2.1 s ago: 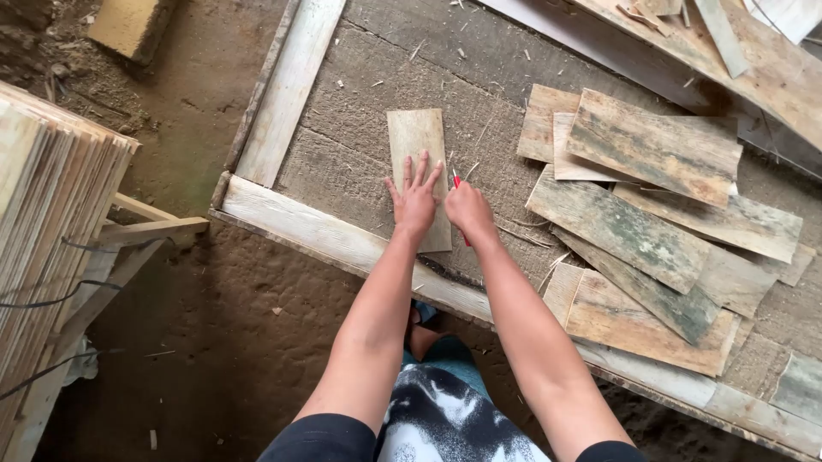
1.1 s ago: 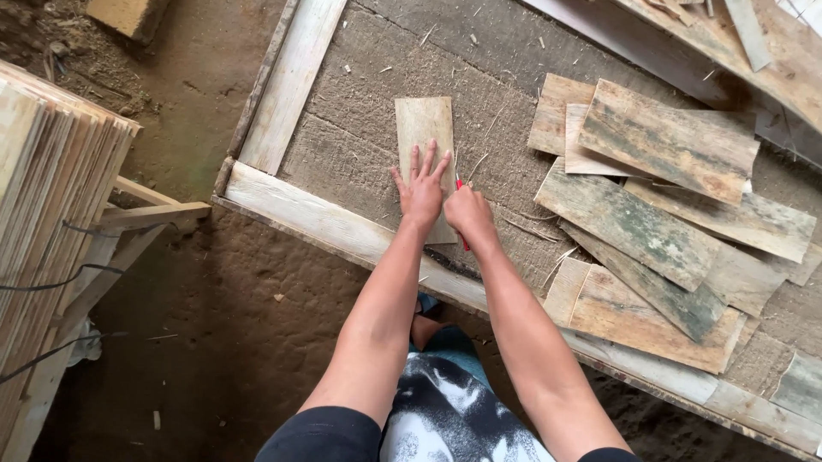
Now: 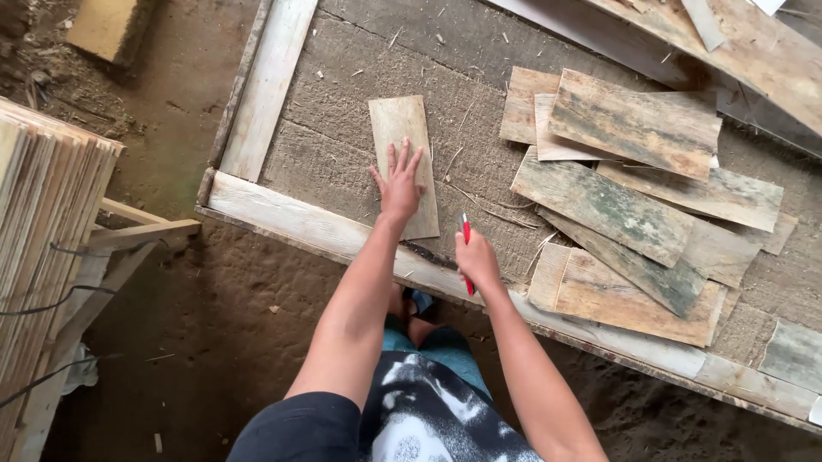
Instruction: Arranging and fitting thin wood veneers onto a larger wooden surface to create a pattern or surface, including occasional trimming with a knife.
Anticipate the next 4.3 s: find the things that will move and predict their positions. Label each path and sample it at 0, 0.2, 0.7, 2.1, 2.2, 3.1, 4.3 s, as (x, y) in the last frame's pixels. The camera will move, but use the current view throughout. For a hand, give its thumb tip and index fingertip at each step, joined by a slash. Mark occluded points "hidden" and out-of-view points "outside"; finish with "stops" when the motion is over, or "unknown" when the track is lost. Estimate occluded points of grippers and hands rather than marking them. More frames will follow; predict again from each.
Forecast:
pale rectangular veneer piece: (403, 167) (405, 167) (410, 170) (381, 140) stops
red utility knife: (467, 246) (466, 236) (452, 234) (421, 128) (419, 130) (413, 207) (447, 210)
left hand: (425, 188)/(423, 149) (395, 176)/(391, 151) (400, 195)/(386, 185) (404, 177)/(396, 130) (403, 177)/(396, 130) (402, 173)/(396, 130) (381, 155)/(365, 142)
right hand: (459, 239)/(456, 252) (454, 228)/(453, 234) (438, 227)/(439, 225) (412, 128)/(416, 145) (412, 133)/(415, 149) (408, 214)/(412, 220) (429, 202)/(432, 201)

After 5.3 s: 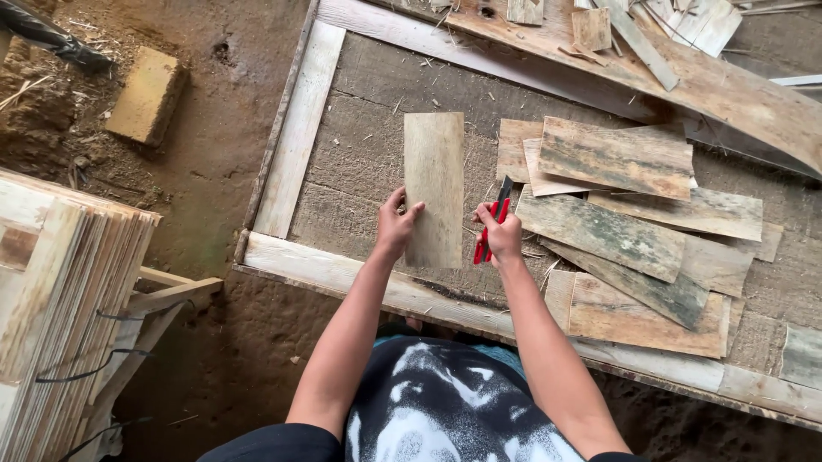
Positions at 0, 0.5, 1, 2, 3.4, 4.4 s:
pale rectangular veneer piece: (434, 189) (424, 191) (430, 204) (414, 213) (387, 188) (391, 195)
red utility knife: (492, 226) (477, 228) (498, 211) (514, 200) (449, 218) (427, 170)
left hand: (424, 203)/(413, 183) (415, 206)/(400, 186) (417, 216)/(404, 193) (402, 224)/(393, 202) (388, 195)/(362, 176) (404, 196)/(398, 160)
right hand: (479, 205)/(480, 207) (452, 226)/(458, 221) (481, 194)/(484, 198) (496, 190)/(499, 181) (440, 234)/(437, 221) (419, 175)/(426, 172)

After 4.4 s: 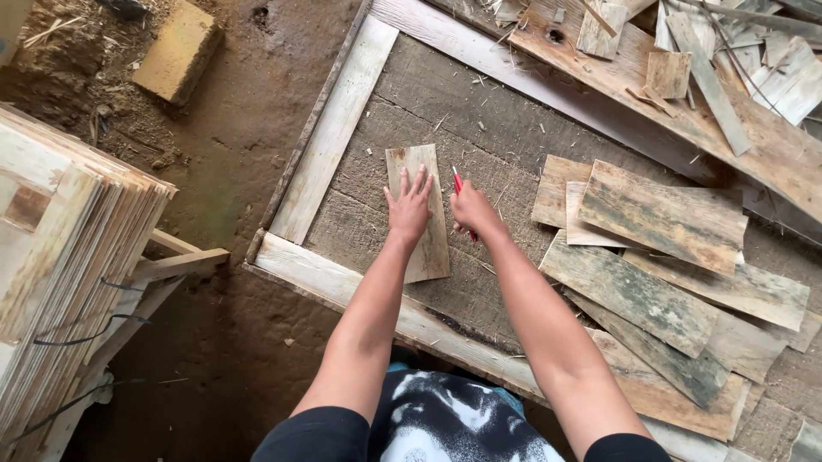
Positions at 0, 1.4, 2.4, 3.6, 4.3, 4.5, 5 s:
red utility knife: (461, 196) (448, 220) (448, 191) (451, 234) (454, 247) (456, 256) (462, 291)
left hand: (431, 217)/(432, 178) (432, 215)/(433, 178) (431, 212)/(434, 179) (435, 226)/(435, 188) (442, 238)/(445, 200) stops
right hand: (452, 201)/(459, 197) (443, 232)/(452, 229) (438, 204)/(443, 211) (443, 246)/(448, 252) (449, 260)/(455, 262) (452, 268)/(456, 271) (458, 298)/(463, 300)

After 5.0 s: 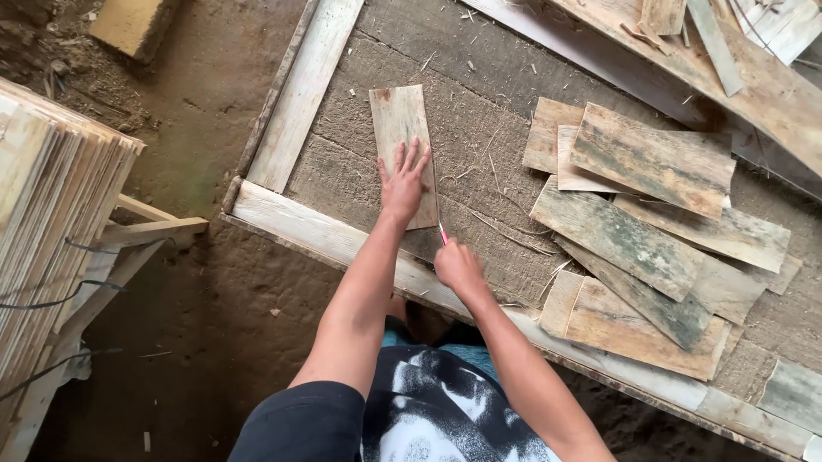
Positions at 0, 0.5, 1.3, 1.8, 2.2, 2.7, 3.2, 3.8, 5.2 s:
pale rectangular veneer piece: (403, 157) (405, 158) (493, 206) (676, 348) (756, 434) (821, 399) outside outside outside
red utility knife: (447, 243) (486, 220) (468, 231) (457, 238) stops
left hand: (429, 191)/(430, 149) (399, 187)/(379, 160) (457, 226)/(458, 213) (619, 333)/(625, 334) (749, 410)/(720, 412) outside/(816, 411) outside (797, 347)/(797, 335) (802, 343)/(819, 335)
right hand: (443, 249)/(448, 252) (472, 236)/(482, 226) (513, 272)/(508, 266) (683, 411)/(675, 402) (763, 450)/outside outside/(815, 451) outside outside outside

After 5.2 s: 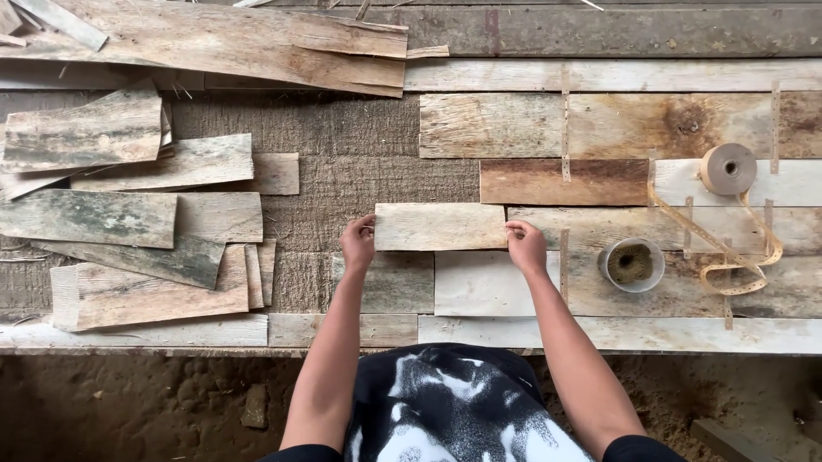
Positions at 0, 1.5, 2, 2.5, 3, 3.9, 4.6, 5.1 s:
left hand: (368, 233)/(375, 218) (387, 238)/(382, 222) (385, 237)/(376, 223) (326, 270)/(320, 262) (337, 278)/(333, 268) (335, 279)/(333, 265) (368, 284)/(376, 279) (416, 327)/(414, 322)
right hand: (508, 233)/(504, 224) (507, 233)/(507, 224) (507, 238)/(508, 228) (440, 275)/(440, 268) (433, 286)/(434, 277) (431, 284)/(432, 276) (531, 297)/(525, 298) (505, 281)/(497, 281)

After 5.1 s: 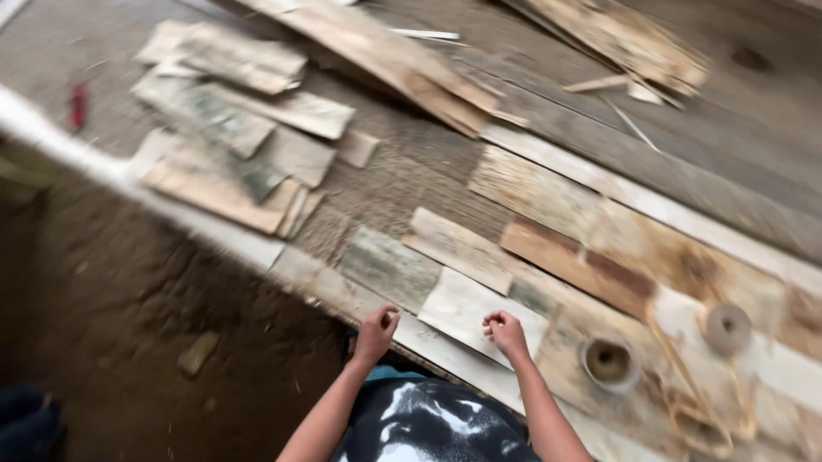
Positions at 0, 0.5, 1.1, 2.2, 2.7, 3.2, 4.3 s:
long green-mottled veneer piece: (203, 113) (203, 113) (203, 113) (198, 144) (186, 153) (175, 160) (175, 160)
tapered dark green veneer piece: (231, 162) (231, 162) (231, 162) (256, 183) (219, 152) (247, 201) (247, 201)
long plain tan veneer piece: (295, 155) (295, 155) (295, 155) (295, 155) (295, 155) (270, 157) (237, 127)
small narrow veneer strip: (293, 212) (293, 212) (293, 212) (293, 212) (293, 212) hidden (306, 189)
left hand: (398, 317)/(399, 312) (285, 400)/(293, 394) (165, 354)/(178, 347) (160, 150)/(163, 128) (186, 156)/(198, 134) (197, 133)/(207, 122) (167, 81)/(158, 88)
right hand: (491, 321)/(484, 319) (404, 313)/(399, 316) (256, 206)/(260, 203) (234, 139)/(256, 133) (203, 145)/(211, 139) (300, 169)/(316, 155) (273, 173)/(303, 184)

